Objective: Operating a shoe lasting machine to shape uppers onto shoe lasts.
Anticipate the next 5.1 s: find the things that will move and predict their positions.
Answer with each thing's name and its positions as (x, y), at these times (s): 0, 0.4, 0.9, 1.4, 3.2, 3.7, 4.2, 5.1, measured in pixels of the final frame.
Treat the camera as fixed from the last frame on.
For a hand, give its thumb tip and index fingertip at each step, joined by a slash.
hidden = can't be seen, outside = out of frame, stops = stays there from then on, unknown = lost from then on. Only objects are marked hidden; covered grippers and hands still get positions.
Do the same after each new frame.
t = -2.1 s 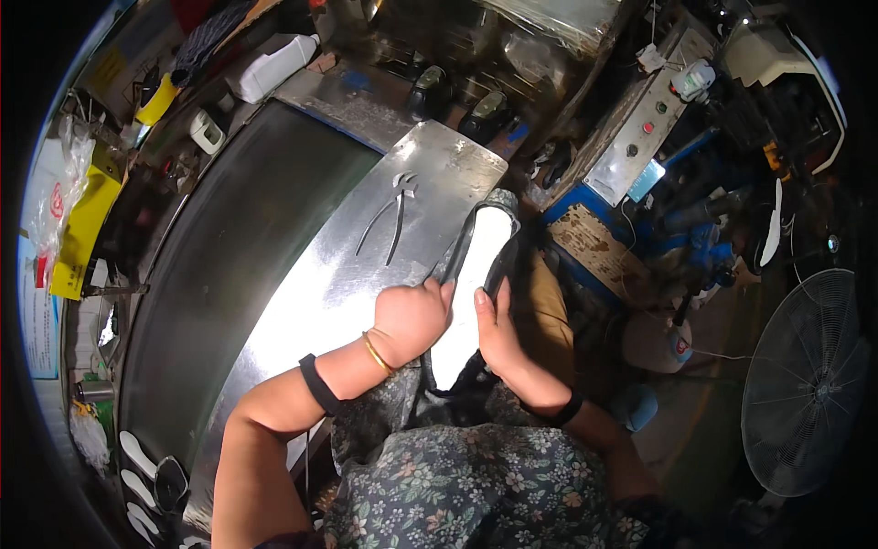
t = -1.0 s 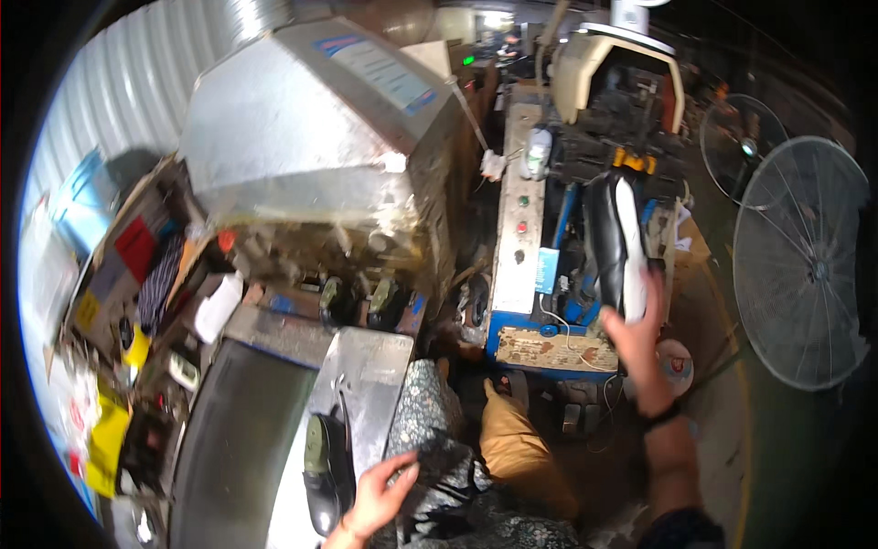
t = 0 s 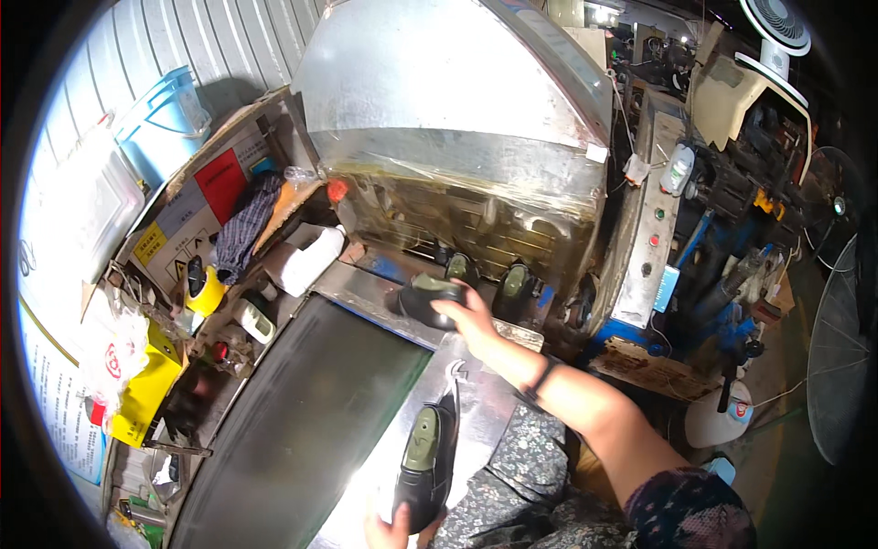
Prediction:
black shoe on last with white insole: (423, 467) (430, 464) (678, 407) (786, 264) (772, 216) (773, 218) (780, 224) (775, 218)
black shoe on last with white insole: (428, 302) (410, 274) stops
left hand: (398, 501)/(378, 488) (434, 468)/(409, 454) (579, 492)/(579, 449) (509, 494)/(510, 487) unknown
right hand: (446, 304)/(450, 288) (458, 456)/(455, 432) (684, 446)/(695, 382) (775, 289)/(785, 253) (758, 238)/(764, 216) (759, 238)/(766, 217) (765, 230)/(778, 222) (762, 227)/(773, 223)

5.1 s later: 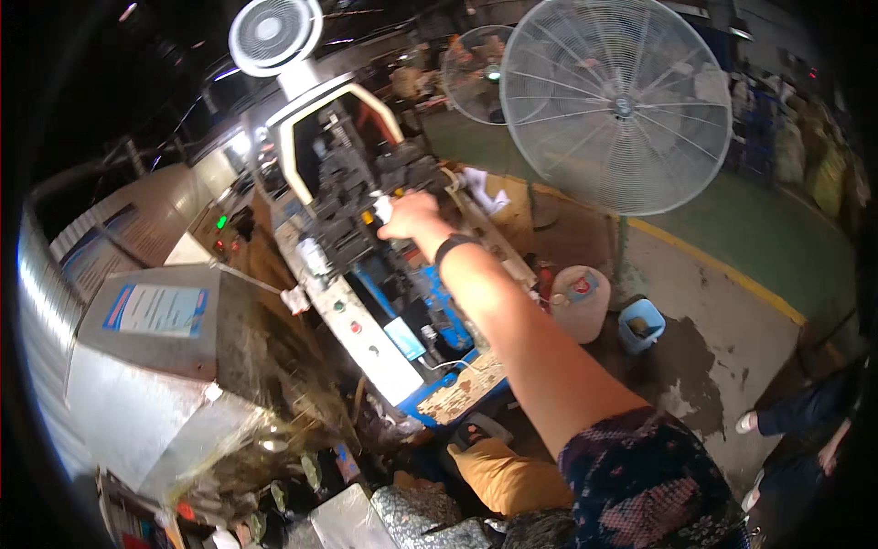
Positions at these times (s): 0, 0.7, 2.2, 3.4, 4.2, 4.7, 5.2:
black shoe on last with white insole: (387, 211) (367, 344) outside (283, 504) (298, 474) (291, 489) (291, 489)
left hand: outside outside (474, 531)/(476, 512) outside (286, 491)/(275, 506) unknown
right hand: (385, 235)/(398, 210) (435, 373)/(419, 328) (449, 529)/(438, 520) (318, 480)/(308, 458) (328, 468)/(313, 442) (432, 464)/(430, 459) (389, 519)/(383, 517)

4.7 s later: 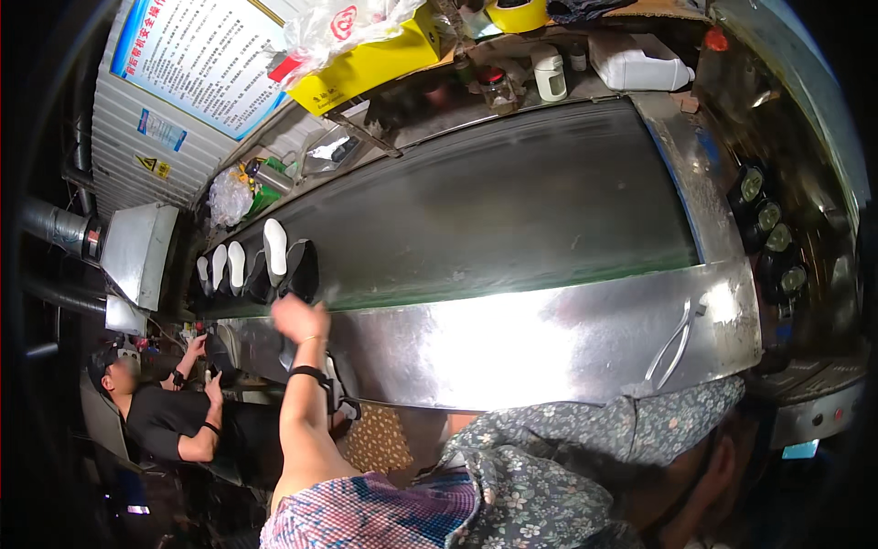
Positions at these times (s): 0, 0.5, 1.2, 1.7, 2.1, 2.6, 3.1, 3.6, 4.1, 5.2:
black shoe on last with white insole: (329, 384) (402, 355) (666, 497) (662, 480) (667, 479) (664, 493) (668, 506) (671, 498) (675, 490) (658, 473)
metal lasting pliers: (675, 340) (675, 340) (675, 340) (675, 340) (691, 318) (705, 493) (672, 502) (681, 484) (684, 482) (705, 354)
left hand: (330, 308)/(305, 302) (393, 357)/(401, 327) (695, 462)/(725, 421) (659, 421)/(673, 395) (679, 398)/(676, 391) (678, 441)/(709, 409) (680, 450)/(710, 421) unknown
right hand: (723, 448)/(726, 438) (722, 411)/(725, 397) (722, 444)/(724, 434) (710, 348)/(697, 351) (663, 341)/(674, 338) (684, 518)/(664, 513) (678, 519)/(641, 511) (678, 505)/(646, 514) (664, 503)/(642, 519) (672, 437)/(681, 413)

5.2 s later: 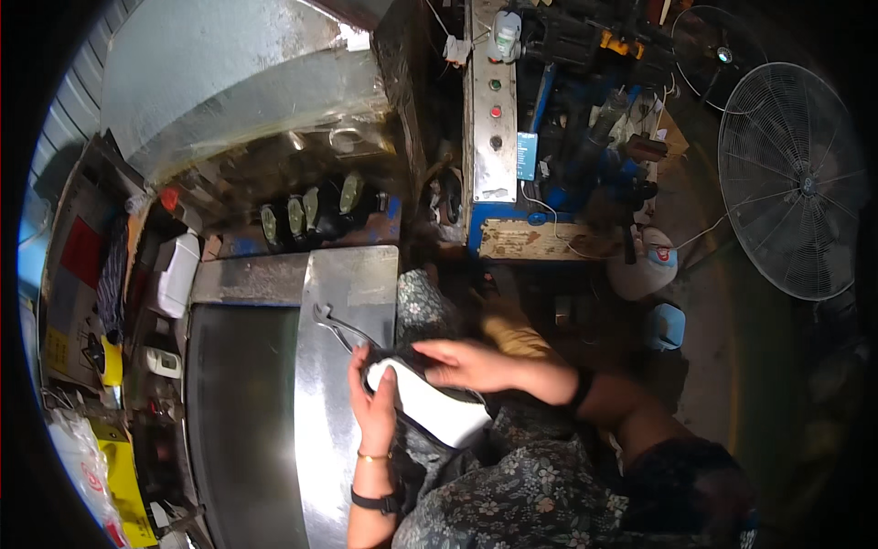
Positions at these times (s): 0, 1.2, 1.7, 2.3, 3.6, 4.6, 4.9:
black shoe on last with white insole: (428, 398) (433, 382) (433, 378) (434, 363) (713, 79) hidden hidden
left hand: (392, 369)/(371, 347) (372, 348)/(385, 332) (398, 385)/(405, 381) (408, 386)/(406, 391) (464, 409)/(448, 378) (347, 499)/(331, 492) outside
right hand: (427, 363)/(414, 347) (452, 377)/(449, 354) (441, 370)/(449, 345) (441, 368)/(455, 337) (645, 129)/(643, 95) unknown

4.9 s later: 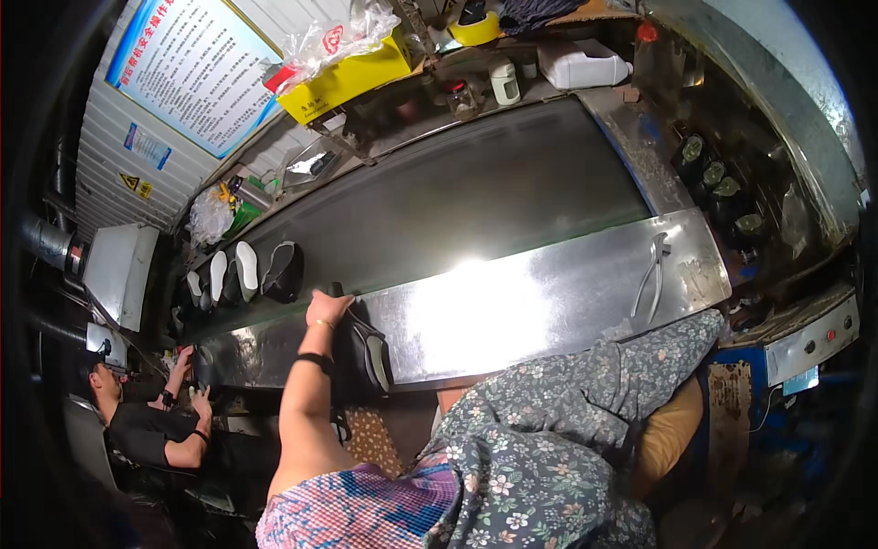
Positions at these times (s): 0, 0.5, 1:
black shoe on last with white insole: (361, 343) (608, 309) (655, 388)
left hand: (348, 301)/(324, 296) (550, 382)/(583, 393) (706, 383)/(727, 333)

